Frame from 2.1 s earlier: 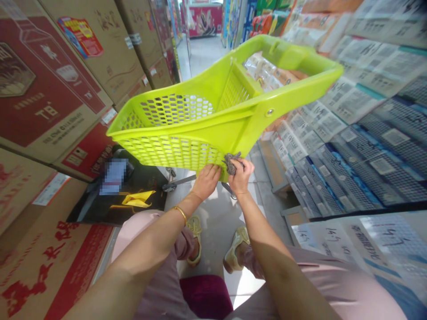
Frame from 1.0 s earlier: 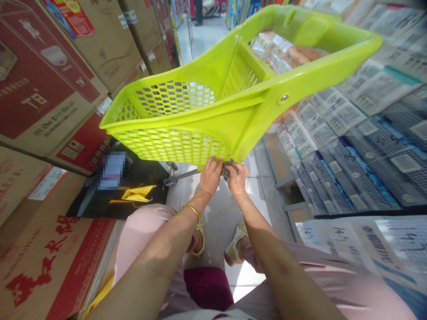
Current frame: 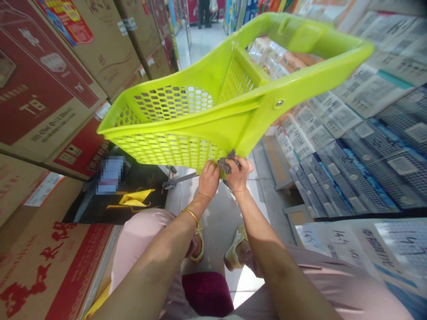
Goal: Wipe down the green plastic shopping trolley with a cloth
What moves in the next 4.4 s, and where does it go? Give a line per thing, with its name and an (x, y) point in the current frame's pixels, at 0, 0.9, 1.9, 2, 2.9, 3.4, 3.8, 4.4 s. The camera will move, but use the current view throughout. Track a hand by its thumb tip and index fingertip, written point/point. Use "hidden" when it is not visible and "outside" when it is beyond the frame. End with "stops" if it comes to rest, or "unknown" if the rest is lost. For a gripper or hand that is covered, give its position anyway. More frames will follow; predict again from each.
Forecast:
green plastic shopping trolley: (219, 111) (218, 111) (213, 110) (213, 110) (206, 110) (205, 109) (203, 108) (199, 103)
dark grey cloth: (226, 164) (228, 159) (228, 151) (231, 146) (238, 127) (229, 147) (241, 124) (246, 123)
left hand: (219, 170)/(221, 166) (219, 170)/(221, 167) (222, 163)/(223, 157) (223, 159)/(225, 151) (225, 154)/(228, 149) (227, 154)/(227, 152) (226, 152)/(228, 150) (230, 118)/(233, 109)
right hand: (230, 164)/(227, 161) (230, 163)/(226, 158) (232, 157)/(227, 150) (233, 153)/(229, 145) (241, 137)/(238, 122) (231, 152)/(228, 145) (246, 130)/(242, 116) (251, 127)/(250, 115)

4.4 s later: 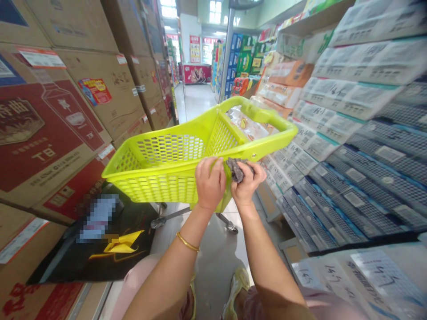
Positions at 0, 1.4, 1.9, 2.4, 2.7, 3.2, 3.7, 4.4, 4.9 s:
green plastic shopping trolley: (199, 156) (212, 158) (206, 163) (201, 172) (199, 174) (192, 180) (190, 172) stops
dark grey cloth: (235, 170) (248, 177) (240, 174) (273, 180) (232, 184) (253, 193) (226, 191) (218, 197) (224, 206)
left hand: (222, 168)/(224, 161) (240, 160)/(239, 165) (229, 165)/(231, 171) (225, 172)/(227, 180) (219, 175)/(222, 185) (220, 175)/(216, 191) (208, 174)/(205, 190) (208, 175)/(200, 195) (204, 178)/(213, 176)
right hand: (238, 173)/(237, 165) (250, 182)/(248, 174) (244, 176)/(243, 165) (280, 194)/(283, 170) (242, 192)/(238, 175) (264, 207)/(264, 182) (238, 202)/(236, 180) (231, 208)/(226, 186) (231, 219)/(230, 192)

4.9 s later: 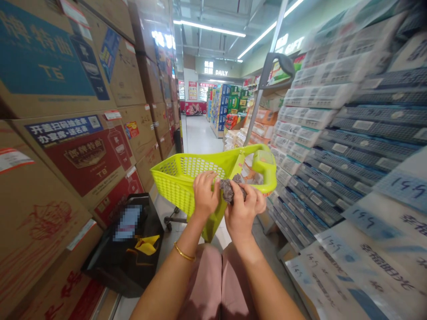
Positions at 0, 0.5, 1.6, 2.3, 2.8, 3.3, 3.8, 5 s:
green plastic shopping trolley: (209, 178) (212, 182) (213, 179) (212, 175) (215, 174) (215, 170) (216, 172) (215, 174)
dark grey cloth: (229, 189) (249, 188) (250, 193) (239, 188) (251, 184) (226, 183) (259, 177) (237, 175)
left hand: (217, 179)/(221, 179) (247, 182)/(245, 189) (243, 178)/(240, 192) (231, 175)/(231, 186) (233, 174)/(230, 187) (220, 169)/(216, 182) (217, 170)/(211, 183) (206, 169)/(202, 181)
right hand: (232, 196)/(231, 182) (252, 192)/(253, 180) (255, 200)/(253, 184) (239, 193)/(240, 179) (257, 190)/(254, 175) (231, 189)/(227, 174) (255, 184)/(254, 176) (236, 180)/(233, 172)

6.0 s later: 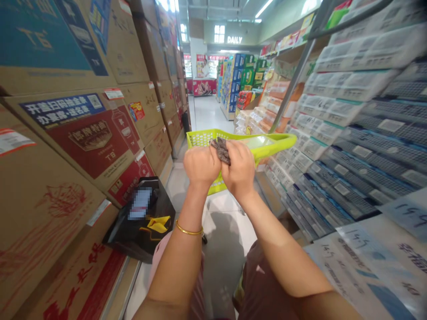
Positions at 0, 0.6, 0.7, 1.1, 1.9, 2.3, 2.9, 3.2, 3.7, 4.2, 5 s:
green plastic shopping trolley: (225, 156) (221, 152) (221, 152) (219, 152) (221, 149) (221, 149) (222, 148) (221, 147) (222, 146) (220, 149) (213, 149)
dark grey cloth: (222, 149) (243, 141) (240, 141) (217, 149) (213, 149) (243, 140) (213, 144) (243, 136) (209, 146) (236, 138) (219, 135)
left hand: (213, 144)/(213, 159) (212, 142)/(207, 159) (211, 143)/(206, 159) (209, 144)/(204, 161) (206, 144)/(202, 160) (204, 141)/(199, 158) (202, 140)/(197, 155) (203, 139)/(197, 154) (202, 140)/(198, 156) (197, 140)/(194, 154) (205, 140)/(207, 141)
right hand: (224, 156)/(220, 144) (244, 147)/(242, 136) (241, 147)/(240, 136) (219, 154)/(216, 141) (216, 154)/(214, 142) (244, 148)/(241, 136) (217, 150)/(213, 139) (244, 143)/(242, 133) (213, 151)/(209, 139) (239, 144)/(235, 134) (221, 142)/(219, 133)

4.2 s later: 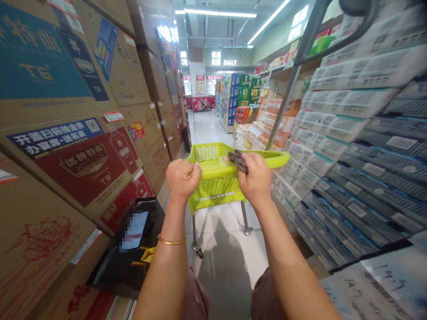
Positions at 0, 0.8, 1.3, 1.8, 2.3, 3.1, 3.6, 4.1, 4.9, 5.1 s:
dark grey cloth: (238, 160) (220, 160) (223, 158) (229, 158) (211, 163) (248, 159) (225, 160) (244, 162) (242, 165) (268, 169)
left hand: (197, 164)/(194, 179) (205, 165)/(207, 165) (206, 165)/(208, 165) (208, 165)/(210, 165) (209, 166)/(210, 167) (212, 165)/(213, 165) (211, 165)/(213, 165) (202, 165)/(206, 164) (225, 171)/(229, 167) (227, 170)/(230, 168)
right hand: (242, 167)/(237, 156) (223, 167)/(221, 157) (226, 165)/(224, 157) (232, 166)/(229, 157) (216, 171)/(213, 159) (249, 160)/(246, 154) (229, 167)/(227, 158) (247, 163)/(246, 158) (245, 175)/(243, 165) (268, 170)/(266, 162)

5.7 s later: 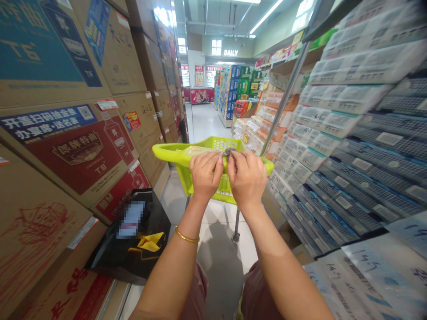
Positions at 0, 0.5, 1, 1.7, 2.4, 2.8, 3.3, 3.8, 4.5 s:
dark grey cloth: (228, 154) (242, 155) (251, 157) (227, 155) (224, 155) (252, 159) (254, 159) (239, 163) (232, 163)
left hand: (221, 160)/(224, 158) (222, 159)/(226, 157) (220, 159)/(224, 157) (221, 159)/(225, 158) (222, 159)/(226, 157) (222, 157)/(226, 158) (217, 157)/(220, 159) (204, 160)/(209, 158) (228, 168)/(229, 172)
right hand: (231, 160)/(231, 153) (244, 159)/(243, 152) (252, 159)/(249, 153) (230, 163)/(227, 154) (228, 161)/(226, 154) (251, 159)/(247, 155) (259, 159)/(254, 158) (241, 164)/(237, 160) (234, 170)/(231, 162)

